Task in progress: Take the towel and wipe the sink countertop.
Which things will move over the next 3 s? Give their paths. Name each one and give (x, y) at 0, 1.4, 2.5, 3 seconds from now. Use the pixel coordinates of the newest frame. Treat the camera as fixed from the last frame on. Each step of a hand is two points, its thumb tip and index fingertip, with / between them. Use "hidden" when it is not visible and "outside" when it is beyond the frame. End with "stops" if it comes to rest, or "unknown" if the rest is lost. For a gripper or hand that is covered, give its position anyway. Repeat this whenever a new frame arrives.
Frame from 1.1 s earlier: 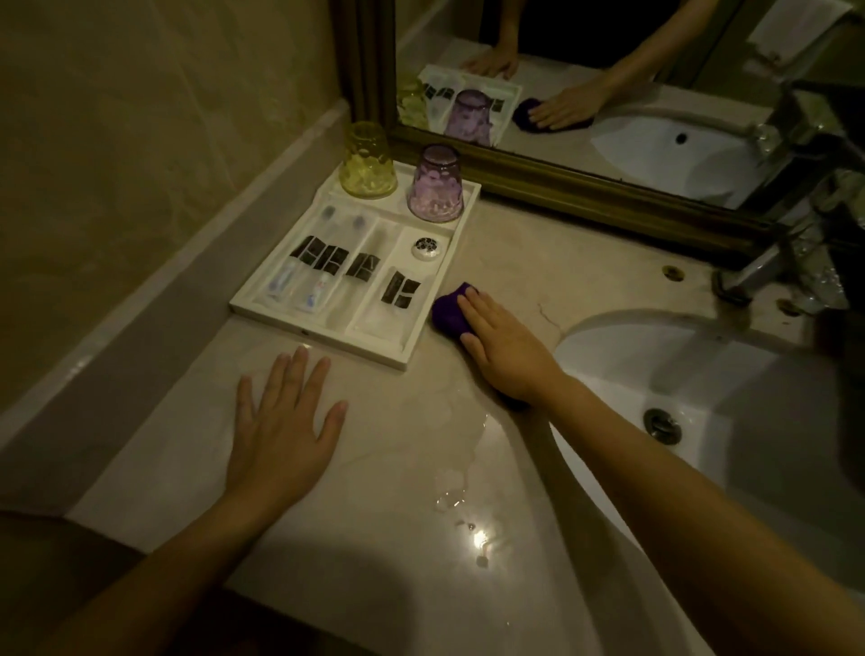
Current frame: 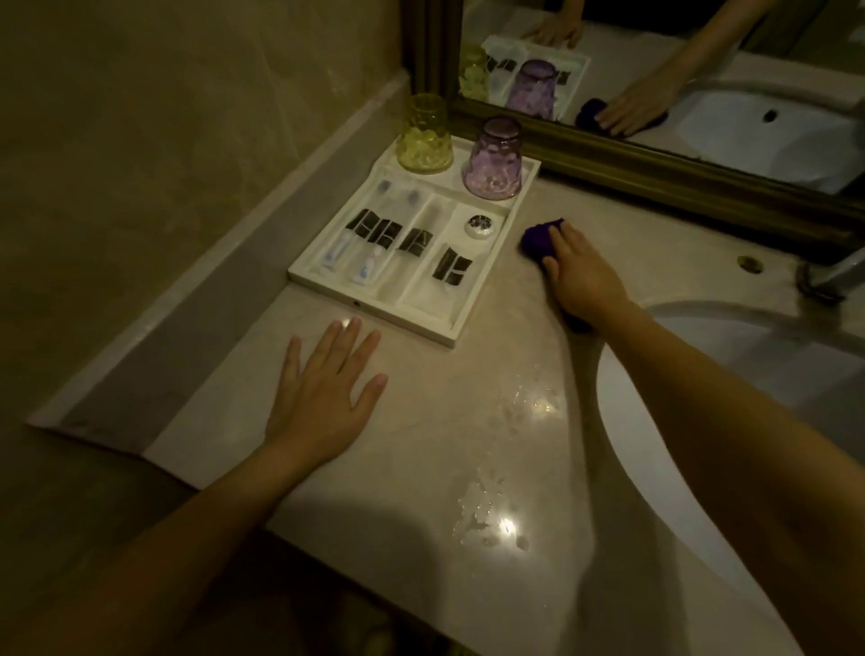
purple towel: (549, 252) (366, 555) outside outside
left hand: (378, 376)/(370, 325) (346, 591)/(388, 507) outside outside
right hand: (545, 259)/(556, 226) (390, 600)/(401, 539) outside outside

